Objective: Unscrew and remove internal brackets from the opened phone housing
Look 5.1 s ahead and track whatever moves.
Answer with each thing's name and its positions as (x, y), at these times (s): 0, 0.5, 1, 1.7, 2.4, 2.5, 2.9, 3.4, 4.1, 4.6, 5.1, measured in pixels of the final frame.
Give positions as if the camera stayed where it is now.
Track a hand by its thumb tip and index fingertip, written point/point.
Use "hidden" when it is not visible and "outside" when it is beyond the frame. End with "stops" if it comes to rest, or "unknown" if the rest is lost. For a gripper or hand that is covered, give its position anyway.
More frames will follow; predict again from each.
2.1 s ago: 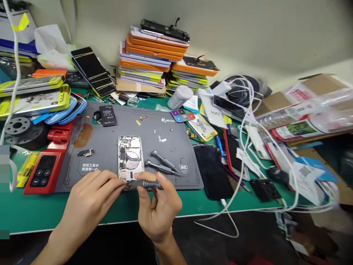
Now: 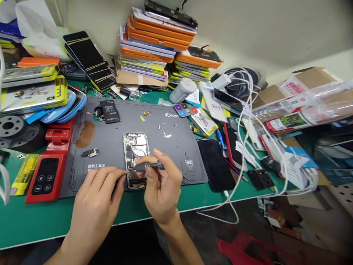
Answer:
gray precision screwdriver: (148, 166) (146, 168) (142, 169) (159, 168) (154, 167) (149, 170) (151, 169) (161, 169) (174, 173) (176, 176) (180, 178)
small narrow silver bracket: hidden hidden hidden hidden hidden hidden hidden hidden (130, 165) (112, 154) (111, 156)
left hand: (121, 178)/(126, 175) (122, 180)/(126, 175) (121, 180)/(126, 176) (122, 179)/(125, 178) (121, 179)/(124, 179) (122, 179)/(124, 180) (124, 178)/(124, 179) (128, 173)/(129, 171) (126, 166)/(123, 169) (106, 150)/(109, 152) (106, 155)/(108, 151)
right hand: (148, 171)/(157, 154) (147, 172)/(156, 156) (147, 176)/(145, 156) (152, 171)/(172, 154) (150, 169)/(163, 153) (141, 169)/(153, 157) (151, 174)/(163, 155) (154, 175)/(175, 157) (164, 177)/(190, 160) (163, 179)/(189, 161) (165, 180)/(199, 163)

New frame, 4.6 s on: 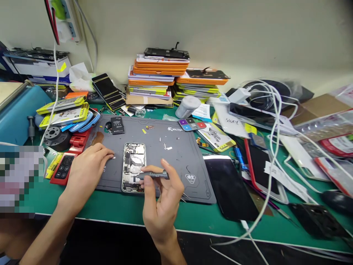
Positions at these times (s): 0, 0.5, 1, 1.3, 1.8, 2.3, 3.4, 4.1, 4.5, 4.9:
gray precision screwdriver: (152, 175) (153, 177) (135, 177) (129, 177) (127, 179) (140, 176) (138, 175) (148, 176) stops
left hand: (109, 153)/(113, 155) (106, 155)/(109, 154) (118, 177)/(121, 175) (118, 177)/(121, 176) (118, 180)/(122, 178) (121, 180)/(121, 180) (122, 181)/(125, 180) (122, 180)/(123, 182) (121, 180)/(122, 183) (107, 167)/(107, 167)
right hand: (147, 180)/(161, 163) (148, 181)/(167, 165) (132, 183)/(138, 167) (128, 181)/(130, 168) (135, 186)/(131, 168) (140, 180)/(148, 164) (137, 180)/(145, 163) (145, 180)/(159, 165) stops

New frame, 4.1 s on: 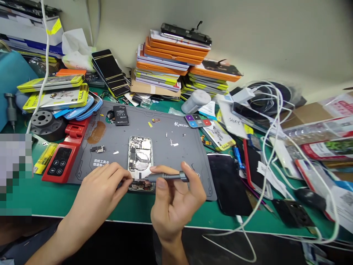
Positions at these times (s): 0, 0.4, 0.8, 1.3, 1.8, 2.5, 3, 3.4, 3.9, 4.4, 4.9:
gray precision screwdriver: (164, 177) (173, 181) (176, 183) (171, 174) (160, 163) (137, 145) (126, 150) (135, 161) (214, 163) (188, 170) (175, 169)
left hand: (128, 178)/(128, 180) (126, 177)/(127, 181) (111, 163)/(109, 163) (109, 161)/(112, 160) (120, 175)/(125, 170) (123, 178)/(127, 178) (122, 177)/(126, 176) (124, 177)/(126, 171) (122, 177)/(122, 174) stops
right hand: (159, 180)/(182, 166) (160, 181)/(183, 166) (159, 182)/(184, 167) (159, 181)/(182, 166) (152, 176)/(178, 165) (141, 169)/(154, 154) (141, 174)/(148, 155) (143, 174)/(159, 161) (194, 162)/(216, 142) (182, 171)/(176, 163) (169, 181)/(166, 174)

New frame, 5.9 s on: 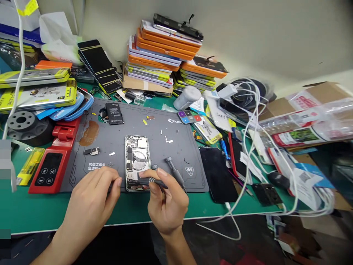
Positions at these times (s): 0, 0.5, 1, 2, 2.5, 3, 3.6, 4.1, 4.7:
gray precision screwdriver: (153, 181) (142, 179) (144, 184) (157, 187) (204, 194) (139, 181) (141, 178) (136, 188) (140, 188)
left hand: (118, 178)/(119, 183) (118, 180)/(116, 188) (120, 179)/(119, 187) (124, 189)/(129, 185) (118, 182)/(121, 181) (118, 183)/(119, 183) (119, 184)/(119, 186) (123, 189)/(125, 190) (113, 194)/(116, 192)
right hand: (152, 185)/(162, 174) (140, 182)/(144, 171) (149, 190)/(152, 176) (155, 190)/(175, 183) (191, 189)/(203, 169) (141, 177)/(132, 175) (142, 175)/(133, 174) (143, 184)/(134, 175) (137, 177)/(130, 176)

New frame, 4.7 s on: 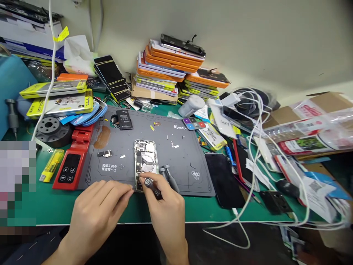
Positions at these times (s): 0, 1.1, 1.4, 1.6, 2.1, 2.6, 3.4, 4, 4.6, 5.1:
gray precision screwdriver: (153, 187) (222, 197) (218, 176) (218, 178) (163, 181) (151, 178) (157, 178) (180, 183) (171, 181) (164, 180)
left hand: (128, 191)/(130, 190) (99, 171)/(108, 165) (96, 171)/(107, 166) (107, 184)/(118, 180) (130, 186)/(135, 183) (130, 186)/(134, 186) (136, 183)/(139, 179) (139, 184)/(142, 181) (139, 186)/(145, 179) (134, 184)/(139, 176)
right hand: (149, 178)/(142, 177) (204, 181)/(225, 168) (207, 174)/(239, 161) (204, 174)/(226, 169) (154, 182)/(174, 171) (153, 184)/(151, 172) (159, 187)/(167, 167) (170, 185)/(201, 175) (165, 184)/(187, 175) (160, 182)/(168, 173)

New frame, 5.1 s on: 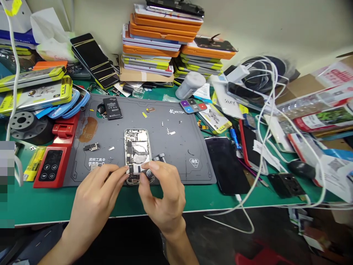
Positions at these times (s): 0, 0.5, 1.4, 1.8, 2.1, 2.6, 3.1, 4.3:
gray precision screwdriver: (147, 173) (147, 176) (148, 175) (151, 176) (151, 174) (152, 175) (154, 177) hidden
right hand: (145, 175)/(148, 165) (152, 181)/(153, 168) (150, 178)/(148, 169) (149, 182)/(158, 170) (146, 175)/(153, 166) (151, 181)/(163, 169) (157, 183)/(171, 171) unknown

